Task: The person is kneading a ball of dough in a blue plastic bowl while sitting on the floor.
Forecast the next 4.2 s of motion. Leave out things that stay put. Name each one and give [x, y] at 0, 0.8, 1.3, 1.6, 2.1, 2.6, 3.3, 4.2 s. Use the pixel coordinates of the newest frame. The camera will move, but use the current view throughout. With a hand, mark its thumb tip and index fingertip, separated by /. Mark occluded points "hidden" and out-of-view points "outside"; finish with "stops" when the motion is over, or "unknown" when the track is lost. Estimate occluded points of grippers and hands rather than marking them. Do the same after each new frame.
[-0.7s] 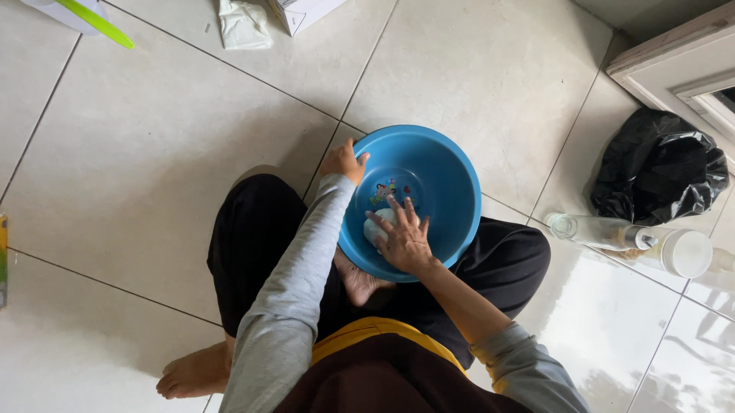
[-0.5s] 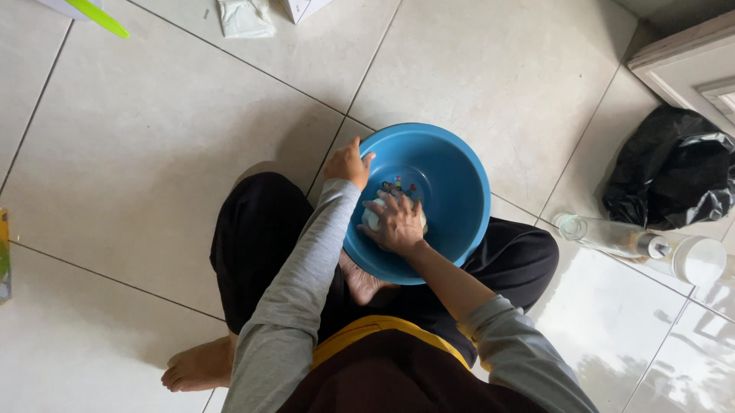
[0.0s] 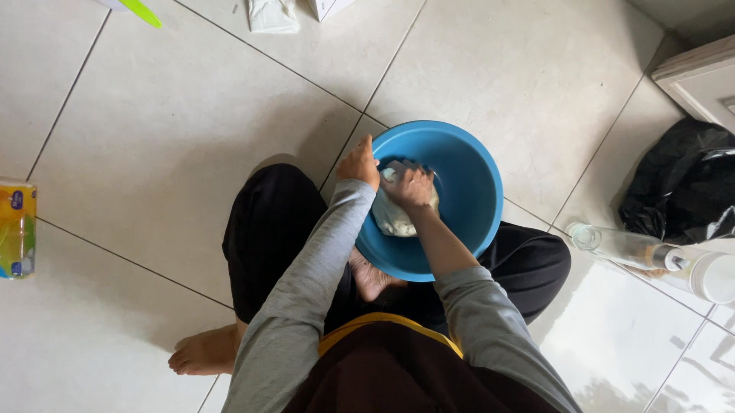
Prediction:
white dough ball: [400, 204] [440, 242] [412, 209] [412, 203] [408, 192] [412, 201] [412, 197] [391, 234]
left hand: [375, 159]/[367, 143] [369, 164]/[358, 144] [364, 167]/[356, 152] [364, 168]/[355, 156] [356, 182]/[339, 169] [356, 199]/[336, 173] [365, 169]/[351, 155] [368, 166]/[353, 151]
right hand: [375, 176]/[403, 167] [490, 236]/[490, 231] [405, 200]/[406, 202] [381, 203]/[385, 203] [370, 207]/[379, 201] [397, 243]/[396, 227] [433, 153]/[435, 169] [385, 239]/[399, 219]

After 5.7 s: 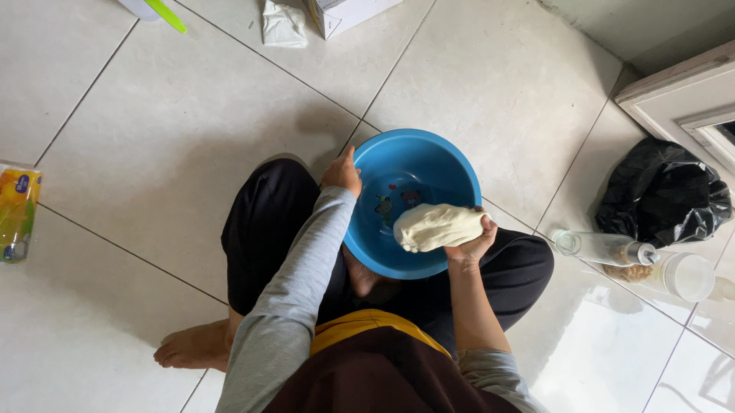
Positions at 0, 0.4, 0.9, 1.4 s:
white dough ball: [439, 227] [403, 207] [393, 208] [398, 192]
blue plastic bowl: [410, 204] [410, 202] [411, 207] [406, 188]
left hand: [357, 170]/[350, 150] [355, 170]/[348, 160] [373, 158]/[364, 145] [347, 169]/[330, 161]
right hand: [483, 218]/[478, 207] [388, 199]/[393, 201] [367, 203]/[363, 205] [362, 215]/[368, 210]

